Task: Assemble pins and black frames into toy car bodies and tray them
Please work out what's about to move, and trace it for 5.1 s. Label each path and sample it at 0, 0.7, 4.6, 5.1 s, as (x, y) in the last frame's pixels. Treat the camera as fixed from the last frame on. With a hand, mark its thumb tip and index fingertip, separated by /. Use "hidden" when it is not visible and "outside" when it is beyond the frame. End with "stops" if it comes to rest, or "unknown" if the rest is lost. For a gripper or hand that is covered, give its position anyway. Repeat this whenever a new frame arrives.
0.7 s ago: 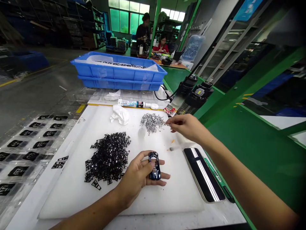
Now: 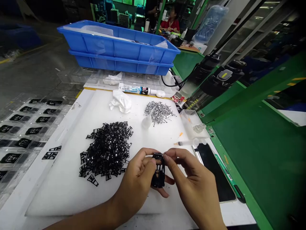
dark blue toy car body: (158, 171) (154, 171) (153, 165) (153, 165)
left hand: (159, 155)/(162, 157) (159, 154)/(161, 159) (158, 161)/(159, 168) (162, 161)/(163, 171)
right hand: (168, 158)/(167, 156) (149, 128)/(149, 118) (143, 126)/(144, 118) (211, 121)/(215, 114)

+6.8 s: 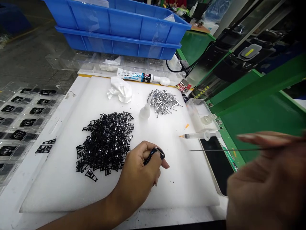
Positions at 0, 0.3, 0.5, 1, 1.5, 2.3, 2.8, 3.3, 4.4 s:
dark blue toy car body: (154, 155) (154, 155) (155, 156) (155, 156) (161, 158) (166, 161) (166, 161) (166, 161) (163, 155)
syringe with orange tip: (196, 135) (196, 135) (196, 135) (203, 136) (215, 131) (201, 139) (204, 141) (208, 147) (206, 149)
left hand: (162, 151)/(162, 158) (162, 150)/(161, 160) (163, 152)/(162, 161) (163, 151)/(162, 159) (159, 146)/(165, 138) (161, 148)/(167, 140) (161, 149)/(166, 140) (161, 148)/(165, 139) (160, 146)/(163, 134)

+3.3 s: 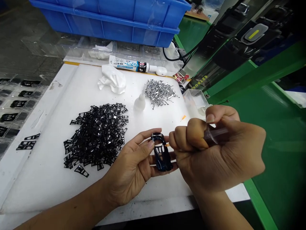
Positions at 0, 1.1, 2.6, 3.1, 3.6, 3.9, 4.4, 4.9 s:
dark blue toy car body: (161, 153) (158, 147) (165, 161) (166, 160) (167, 159) (164, 151) (162, 151) (178, 161)
syringe with orange tip: (206, 137) (203, 139) (202, 120) (187, 123) stops
small black plastic frame: hidden hidden hidden (123, 129) (201, 150) (164, 155) (163, 156) (175, 161)
left hand: (156, 140)/(161, 130) (155, 138)/(159, 125) (166, 148)/(177, 139) unknown
right hand: (216, 113)/(214, 123) (228, 116)/(210, 125) (218, 111)/(186, 120) (133, 132)/(124, 137) (209, 156)/(210, 145) (177, 167)/(170, 156) (178, 168)/(166, 153) (183, 163)/(184, 151)

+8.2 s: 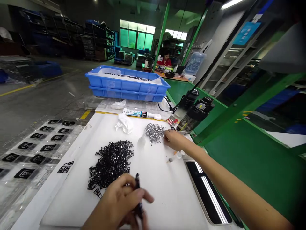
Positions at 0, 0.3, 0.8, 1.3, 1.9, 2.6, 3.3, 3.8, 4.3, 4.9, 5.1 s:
dark blue toy car body: hidden (158, 177) (157, 188) (155, 191) (153, 186) (150, 177) stops
white squeeze glue bottle: (142, 141) (142, 141) (142, 141) (142, 141) (190, 163) (178, 170) (174, 170) (177, 171) (179, 170) (147, 142) (147, 142)
small silver pin: (164, 134) (178, 159) (158, 173) (156, 176) (155, 174) hidden hidden hidden hidden hidden hidden
right hand: (162, 137)/(165, 135) (181, 153)/(181, 152) (163, 173)/(163, 175) (159, 162)/(160, 157) (184, 151)/(192, 162) (174, 158)/(175, 175) (170, 158)/(174, 176) (172, 159)/(181, 180) (176, 158)/(188, 181) (151, 153)/(151, 142) unknown

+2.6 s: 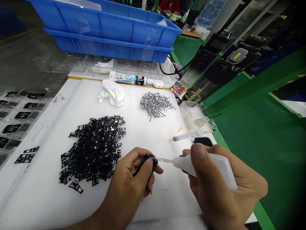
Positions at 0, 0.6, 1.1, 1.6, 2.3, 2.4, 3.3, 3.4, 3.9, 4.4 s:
white squeeze glue bottle: (203, 167) (195, 166) (202, 167) (211, 167) (147, 115) stops
long thin metal needle: hidden hidden hidden hidden hidden hidden hidden (176, 153) (175, 154) (168, 151)
left hand: (156, 155)/(158, 165) (155, 156)/(159, 168) (154, 153)/(156, 165) (152, 154)/(155, 165) (154, 157)/(153, 166) (156, 159)/(154, 169) (157, 159)/(158, 172) stops
right hand: (193, 144)/(191, 170) (184, 143)/(188, 171) (186, 143)/(201, 177) (196, 142)/(213, 179) (149, 132)/(149, 116) unknown

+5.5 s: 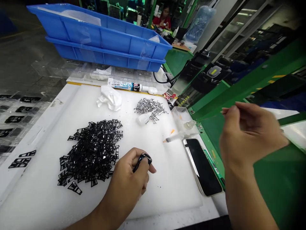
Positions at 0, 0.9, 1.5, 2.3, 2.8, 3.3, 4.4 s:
dark blue toy car body: (142, 161) (150, 165) (155, 166) (154, 166) (154, 166) (152, 161) (151, 160)
syringe with orange tip: (174, 137) (206, 128) (185, 147) (183, 150) (184, 151) (206, 140) (183, 157)
left hand: (151, 155)/(150, 167) (149, 155)/(153, 143) (149, 158)/(153, 145) (149, 157)/(153, 145) (149, 156)/(153, 144) (148, 154)/(150, 142) (147, 155)/(150, 139)
right hand: (233, 109)/(238, 102) (226, 116)/(201, 119) (197, 129)/(189, 137) (195, 131)/(190, 143) (197, 133)/(191, 145) (211, 122)/(193, 126) (199, 138)/(190, 149)

